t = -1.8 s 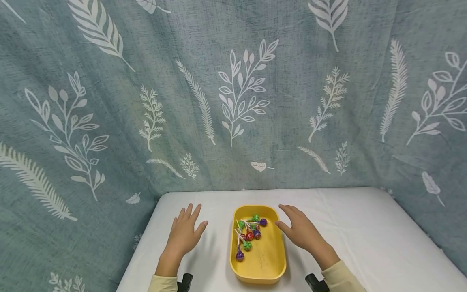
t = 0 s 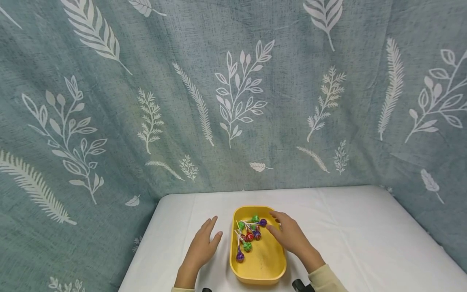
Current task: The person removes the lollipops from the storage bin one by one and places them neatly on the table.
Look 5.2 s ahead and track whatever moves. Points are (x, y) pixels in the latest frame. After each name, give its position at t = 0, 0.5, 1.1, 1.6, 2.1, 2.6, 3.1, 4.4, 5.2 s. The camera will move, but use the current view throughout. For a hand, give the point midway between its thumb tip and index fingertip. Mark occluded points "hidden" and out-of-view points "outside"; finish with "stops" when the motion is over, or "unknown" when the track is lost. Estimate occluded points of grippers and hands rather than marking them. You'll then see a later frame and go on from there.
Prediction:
purple lollipop: (258, 235) (258, 235) (258, 235) (258, 235) (258, 235) (258, 235) (256, 235) (252, 227) (257, 220)
left hand: (226, 221) (233, 225) (237, 228) stops
right hand: (272, 216) (268, 216) (264, 218) (263, 219) (261, 225) (260, 220) (260, 227) (256, 225) (260, 219)

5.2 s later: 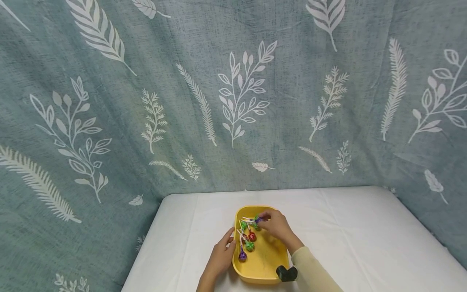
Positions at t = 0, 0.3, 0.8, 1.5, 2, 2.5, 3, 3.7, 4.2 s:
purple lollipop: (259, 220) (261, 217) (265, 214) (275, 213) (285, 216) (296, 218) (305, 222) (304, 229) (303, 230)
right hand: (263, 218) (265, 216) (269, 212) (280, 210) (290, 212) (300, 214) (309, 218) (308, 225) (309, 226)

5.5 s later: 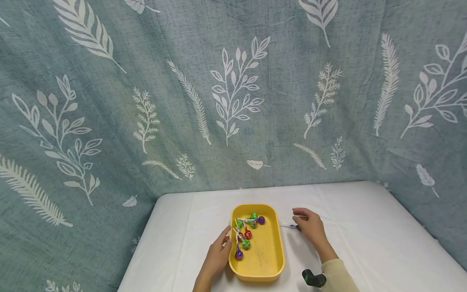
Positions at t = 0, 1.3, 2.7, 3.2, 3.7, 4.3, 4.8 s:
right hand: (297, 211) (270, 208) (257, 215) (256, 218) (255, 221) (253, 222) (254, 217)

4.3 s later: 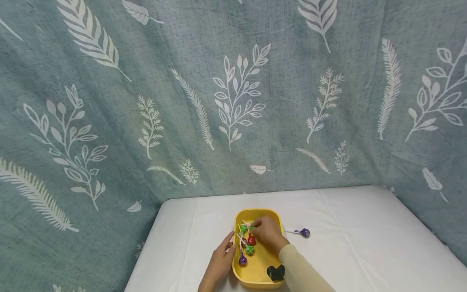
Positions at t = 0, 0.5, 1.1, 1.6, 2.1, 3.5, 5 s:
green lollipop: (252, 229) (252, 225) (256, 220) (263, 218) (276, 220) (304, 233) (304, 241)
right hand: (257, 227) (258, 222) (262, 217) (269, 214) (280, 216) (309, 228) (310, 235)

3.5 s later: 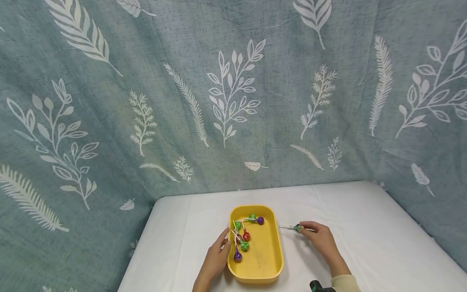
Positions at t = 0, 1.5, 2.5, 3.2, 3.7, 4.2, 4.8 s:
right hand: (303, 223) (304, 230) (302, 222) (289, 213) (276, 209) (264, 212) (252, 215)

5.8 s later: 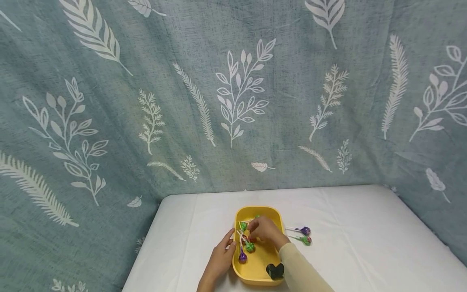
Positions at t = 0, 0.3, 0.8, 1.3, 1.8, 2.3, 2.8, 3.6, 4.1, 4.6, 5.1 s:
red lollipop: (252, 238) (251, 238) (252, 237) (253, 229) (256, 224) (261, 222) (269, 221) (289, 225) (299, 228) (310, 234) (308, 245)
right hand: (254, 231) (253, 233) (255, 232) (257, 228) (259, 222) (264, 219) (272, 219) (290, 220) (301, 222) (311, 229) (310, 241)

